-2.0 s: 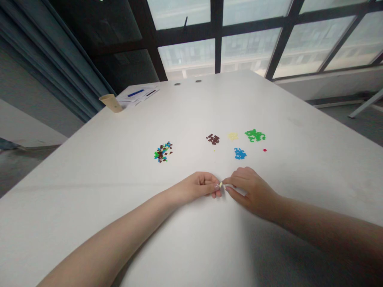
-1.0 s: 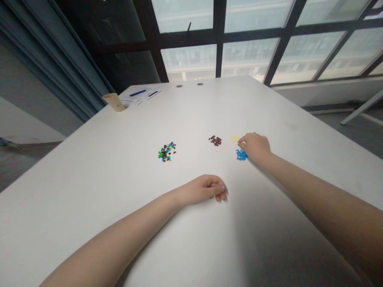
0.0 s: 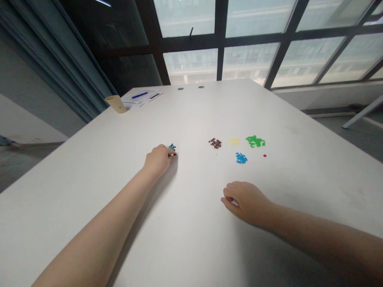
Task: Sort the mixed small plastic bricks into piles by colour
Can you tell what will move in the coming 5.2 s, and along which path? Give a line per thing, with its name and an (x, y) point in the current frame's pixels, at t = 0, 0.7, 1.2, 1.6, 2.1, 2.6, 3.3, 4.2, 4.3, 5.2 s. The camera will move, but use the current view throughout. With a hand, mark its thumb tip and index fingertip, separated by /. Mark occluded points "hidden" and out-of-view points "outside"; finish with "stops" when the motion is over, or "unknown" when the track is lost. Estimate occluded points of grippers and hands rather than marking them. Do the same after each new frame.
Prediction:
small pale yellow brick: hidden hidden (220, 180) (221, 180) (221, 182) (233, 166) (239, 144) hidden hidden hidden
small brown brick: (174, 154) (174, 154) (174, 154) (174, 154) (174, 154) (174, 154) (174, 154) hidden hidden (220, 179)
left hand: (171, 156)/(174, 155) (180, 154)/(183, 154) (221, 183)/(224, 181) (222, 181)/(220, 182) (219, 182)/(220, 183) (220, 182)/(221, 182) (221, 188)/(225, 191) (188, 157)/(190, 157) (204, 168)/(208, 166) (218, 179)/(219, 180)
right hand: (225, 198)/(233, 204) (226, 199)/(233, 205) (225, 200)/(231, 204) (225, 199)/(231, 204) (228, 186)/(227, 184) (236, 166)/(233, 168) (241, 142)/(241, 144) (222, 209)/(227, 215) stops

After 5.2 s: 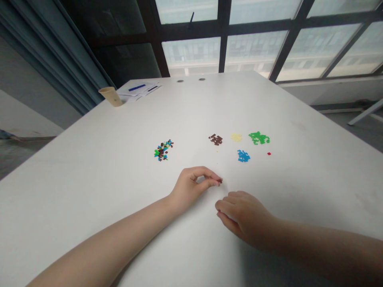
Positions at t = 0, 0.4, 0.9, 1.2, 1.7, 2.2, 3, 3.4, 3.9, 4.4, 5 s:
small brown brick: (220, 181) (220, 182) (220, 186) (224, 156) (219, 134) hidden hidden hidden hidden hidden hidden
small brown brick: hidden hidden hidden hidden hidden hidden (204, 159) (218, 177) (220, 182) (227, 199) (230, 204)
left hand: (219, 181)/(219, 182) (218, 182)/(219, 184) (219, 184)/(221, 189) (215, 177)/(213, 175) (216, 182)/(214, 180) (173, 152)/(177, 153) (203, 159)/(199, 162) (218, 176)/(217, 176) (219, 182)/(219, 181) (227, 202)/(227, 191) (228, 208)/(228, 194)
right hand: (222, 214)/(224, 218) (223, 206)/(226, 212) (226, 191)/(222, 188) (227, 158)/(226, 157) (221, 134)/(221, 135) (223, 163)/(224, 167) (230, 212)/(233, 220) (231, 211)/(233, 219) (231, 209)/(234, 219) (233, 206)/(232, 199) (234, 208)/(232, 206)

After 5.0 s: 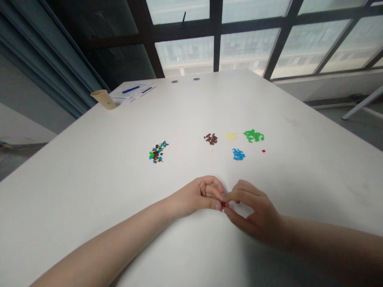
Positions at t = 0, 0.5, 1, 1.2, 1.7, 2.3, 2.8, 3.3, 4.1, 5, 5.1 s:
small brown brick: (223, 204) (225, 182) (219, 141) (213, 137) hidden hidden hidden hidden hidden hidden hidden
left hand: (222, 208)/(222, 195) (195, 165)/(197, 165) (159, 156)/(163, 155) (159, 156)/(163, 156) (159, 156)/(163, 155) (158, 158)/(162, 157) stops
right hand: (228, 208)/(226, 207) (230, 185)/(227, 183) (221, 144)/(219, 142) (215, 135)/(213, 135) (213, 134)/(212, 134) (219, 137)/(211, 137) (219, 136)/(216, 138) (219, 137)/(217, 139) (213, 135)/(212, 137) stops

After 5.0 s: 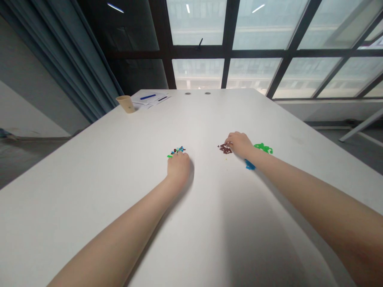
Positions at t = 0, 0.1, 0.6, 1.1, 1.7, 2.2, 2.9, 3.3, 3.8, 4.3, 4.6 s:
small green brick: hidden hidden hidden hidden hidden (229, 176) (234, 179) (274, 147) (272, 152) (273, 153) (271, 151)
left hand: (182, 159)/(184, 161) (182, 159)/(184, 160) (182, 160)/(184, 161) (184, 158)/(186, 159) (192, 159)/(195, 160) (234, 177)/(231, 179) (235, 182)/(233, 183) (234, 184)/(231, 183) (235, 186)/(233, 185) (199, 159)/(202, 159) (182, 156)/(184, 157)
right hand: (228, 144)/(225, 145) (228, 143)/(226, 146) (229, 145)/(229, 149) (230, 153)/(234, 152) (229, 145)/(229, 148) (235, 181)/(232, 178) (238, 182)/(235, 183) (274, 146)/(273, 146) (274, 153)/(273, 154) (277, 157)/(273, 157) (274, 153)/(272, 154)

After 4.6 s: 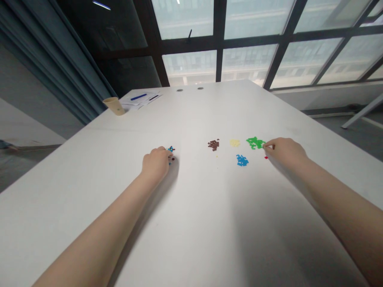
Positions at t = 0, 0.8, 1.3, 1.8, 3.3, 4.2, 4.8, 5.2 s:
small brown brick: (173, 159) (220, 179) (221, 181) (221, 181) (217, 150) hidden hidden hidden
left hand: (169, 158)/(172, 158) (219, 182)/(220, 179) (219, 183)/(221, 182) (218, 182)/(221, 182) (194, 175)/(197, 176) (173, 155)/(174, 158) (217, 177)/(214, 173) (219, 181)/(217, 181)
right hand: (267, 148)/(265, 148) (227, 187)/(231, 194) (225, 188)/(229, 195) (226, 183)/(224, 180) (219, 150)/(221, 152) (223, 190)/(222, 191) stops

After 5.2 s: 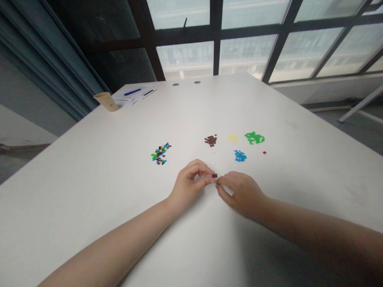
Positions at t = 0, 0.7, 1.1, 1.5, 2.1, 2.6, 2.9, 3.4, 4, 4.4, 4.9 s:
small brown brick: (215, 175) (216, 178) (226, 150) (218, 146) hidden hidden hidden hidden hidden hidden hidden
left hand: (215, 178)/(213, 178) (218, 182)/(215, 180) (211, 174)/(211, 186) (224, 217)/(211, 210) (186, 165)/(188, 165) (162, 154)/(164, 157) (176, 153)/(178, 153) (207, 175)/(211, 173) (208, 174)/(208, 173) (209, 172)/(207, 169) (212, 175)/(209, 173)
right hand: (220, 186)/(220, 190) (221, 181)/(219, 180) (230, 153)/(228, 151) (220, 145)/(219, 146) (217, 152)/(216, 150) (216, 189)/(212, 193) (218, 188)/(213, 191) (218, 185)/(214, 187) (217, 185)/(214, 188) (217, 186)/(213, 188) (218, 183)/(214, 184)

